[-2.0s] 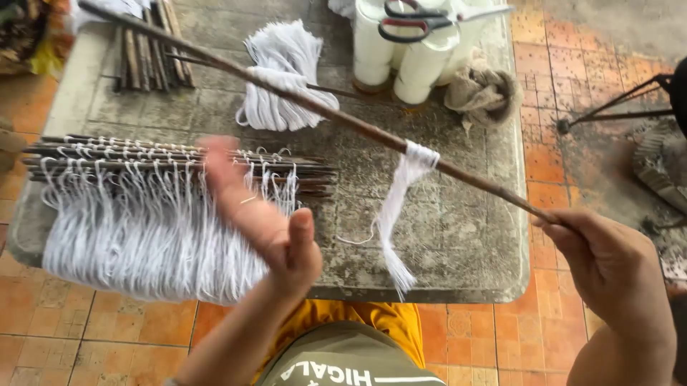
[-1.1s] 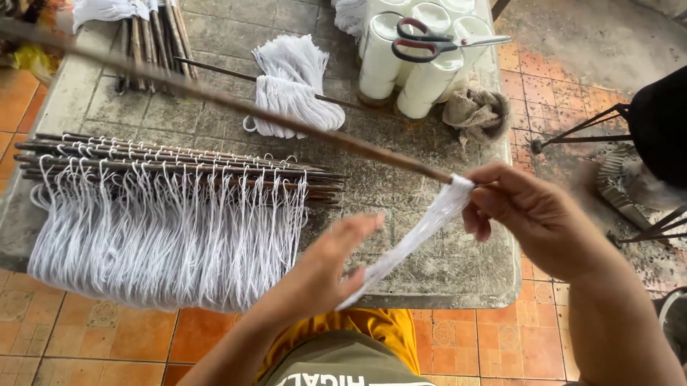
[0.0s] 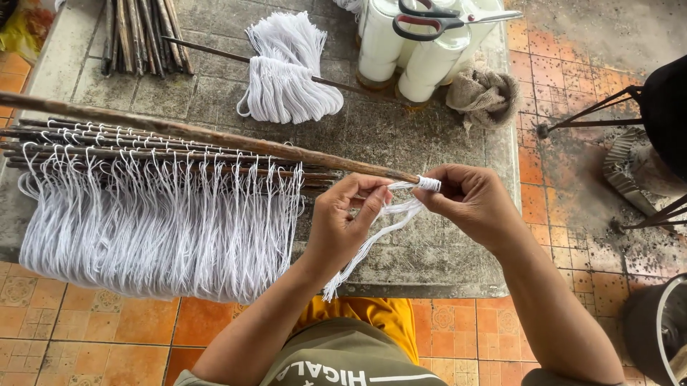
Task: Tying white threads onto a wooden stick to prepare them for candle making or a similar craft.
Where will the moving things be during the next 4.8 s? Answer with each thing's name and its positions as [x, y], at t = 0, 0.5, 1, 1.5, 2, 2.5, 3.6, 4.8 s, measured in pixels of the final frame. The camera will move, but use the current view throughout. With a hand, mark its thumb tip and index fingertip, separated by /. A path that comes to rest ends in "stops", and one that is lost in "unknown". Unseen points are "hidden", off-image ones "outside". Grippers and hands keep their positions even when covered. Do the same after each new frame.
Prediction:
long wooden stick: [220, 138] [234, 97] [205, 129] [279, 133] [258, 152] [259, 157] [353, 162] [287, 152]
bunch of white threads: [386, 225] [398, 220] [382, 232] [399, 254] [397, 251] [412, 254] [417, 266] [384, 254]
left hand: [384, 191]/[388, 184] [406, 205]/[402, 202] [364, 186]/[368, 192] [278, 174]/[283, 179] [329, 181]/[271, 126] [326, 198]/[330, 187] [198, 173]/[194, 134] [276, 173]/[295, 176]
right hand: [419, 198]/[418, 190] [412, 203]/[416, 193] [416, 203]/[418, 202] [435, 197]/[441, 205] [437, 196]/[438, 198] [438, 202]/[444, 210] [471, 208]/[475, 211] [431, 210]/[433, 213]

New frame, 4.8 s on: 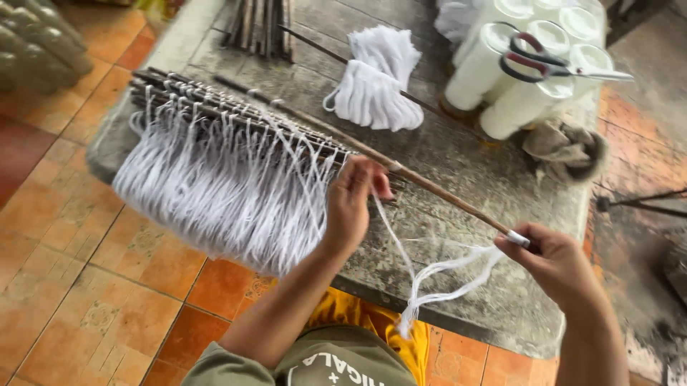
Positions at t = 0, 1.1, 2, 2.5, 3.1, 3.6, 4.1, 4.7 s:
long wooden stick: [370, 153] [345, 133] [331, 127] [360, 138] [320, 128] [321, 121] [353, 135] [319, 122]
bunch of white threads: [445, 273] [443, 263] [343, 213] [371, 236] [325, 200] [323, 193] [358, 213] [322, 190]
left hand: [368, 168]/[385, 175] [435, 202]/[450, 207] [471, 239]/[468, 235] [316, 145]/[326, 146] [468, 241]/[470, 224] [459, 228]/[459, 230] [336, 154]/[345, 153] [468, 238]/[468, 231]
right hand: [498, 245]/[498, 249] [504, 242]/[502, 240] [483, 239]/[483, 245] [492, 241]/[492, 244] [475, 238]/[479, 246] [468, 234]/[474, 233] [482, 239]/[484, 243] [475, 234]/[474, 234]

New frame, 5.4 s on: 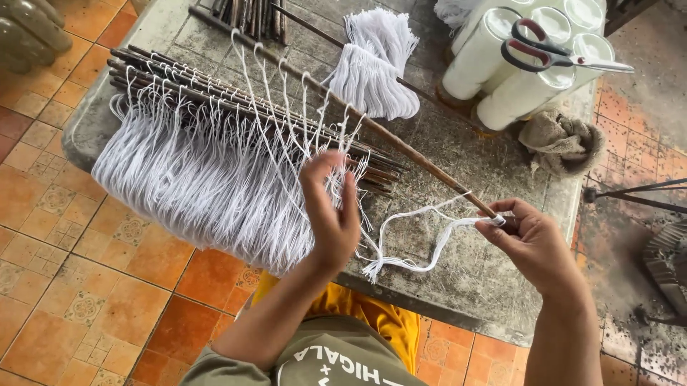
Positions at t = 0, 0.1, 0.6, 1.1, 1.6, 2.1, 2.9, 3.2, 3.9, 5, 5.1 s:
long wooden stick: [346, 107] [348, 106] [330, 124] [409, 91] [346, 100] [329, 103] [310, 115] [335, 107] [292, 122] [315, 128] [334, 123]
bunch of white threads: [343, 177] [327, 173] [319, 174] [341, 175] [324, 146] [311, 139] [299, 146] [316, 145] [286, 146] [304, 152] [319, 153]
left hand: [347, 175]/[335, 153] [406, 205]/[410, 192] [373, 153]/[385, 148] [311, 273]/[310, 296] [372, 211]/[371, 206] [442, 218]/[444, 217] [462, 226]/[464, 203] [404, 183]/[409, 176] [455, 218]/[463, 210] [390, 181]/[398, 187] [376, 185]/[385, 188]
right hand: [480, 231]/[481, 220] [477, 229]/[481, 221] [483, 242]/[479, 236] [557, 228]/[554, 219] [509, 230]/[505, 226] [488, 226]/[491, 230] [482, 226]/[484, 226] [489, 222]/[491, 219] [475, 225]/[475, 221] [478, 222]/[475, 216] [485, 218]/[482, 215]

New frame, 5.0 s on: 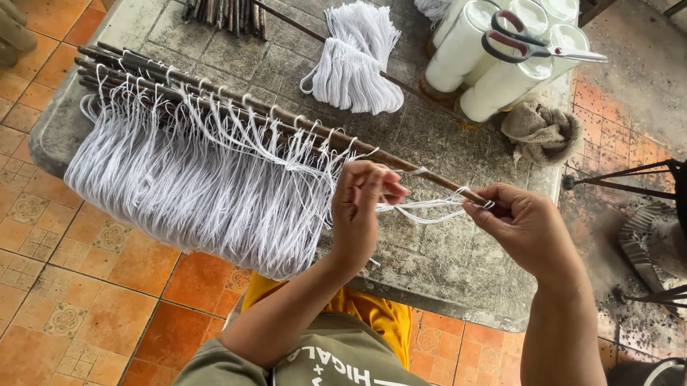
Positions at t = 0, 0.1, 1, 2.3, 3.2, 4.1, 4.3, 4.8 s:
long wooden stick: [301, 124] [319, 119] [301, 126] [306, 95] [376, 32] [356, 111] [352, 100] outside
bunch of white threads: [290, 150] [306, 150] [296, 150] [300, 138] [350, 153] [345, 159] [339, 165] [370, 125]
left hand: [378, 177]/[386, 182] [365, 181]/[373, 183] [378, 184]/[389, 189] [442, 227]/[440, 214] [425, 223]/[426, 243] [517, 185]/[530, 170] [506, 190]/[515, 160] [448, 312]/[428, 323]
right hand: [466, 214]/[463, 208] [473, 209]/[469, 206] [460, 211]/[458, 208] [473, 205]/[472, 197] [629, 143]/[607, 136] [569, 166]/[565, 162] [567, 162]/[551, 162] outside

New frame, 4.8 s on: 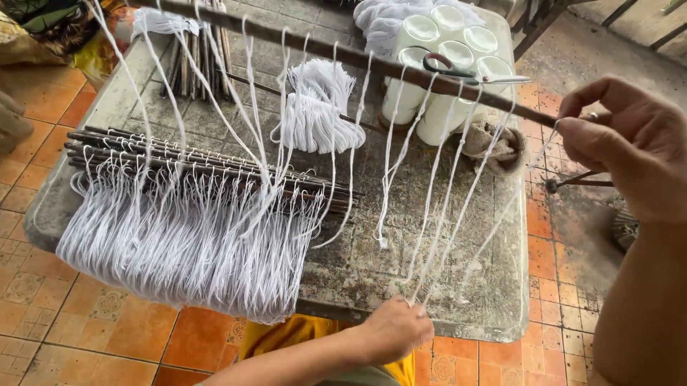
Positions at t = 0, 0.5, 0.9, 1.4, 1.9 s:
long wooden stick: [343, 56] [293, 145] [300, 147] stops
bunch of white threads: [322, 166] [295, 189] [300, 192] [293, 199] [304, 192]
left hand: [428, 330]/[411, 343] [452, 225]/[445, 166] [420, 222]/[402, 166] [374, 218]/[342, 165] [290, 194]/[274, 176]
right hand: [566, 131]/[564, 127] [484, 175]/[484, 173] [487, 172]/[478, 172] [487, 174]/[477, 175] [498, 174]/[485, 175]

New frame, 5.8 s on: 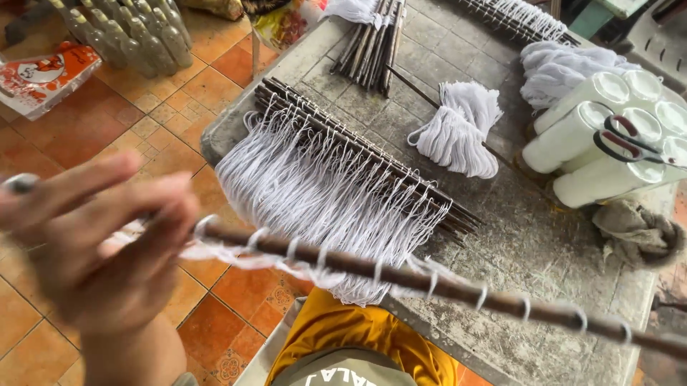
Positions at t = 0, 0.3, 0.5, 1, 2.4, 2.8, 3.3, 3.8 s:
long wooden stick: [360, 268] [351, 192] [356, 164] [362, 153] stops
bunch of white threads: [322, 273] [312, 247] [326, 207] [331, 196] [330, 188] stops
left hand: [172, 247]/[183, 213] [261, 152]/[275, 139] [317, 144]/[329, 134] [354, 156]/[366, 140] [379, 166]/[378, 145] [390, 160]/[386, 139] [377, 134]/[384, 118] [375, 162]/[369, 158]

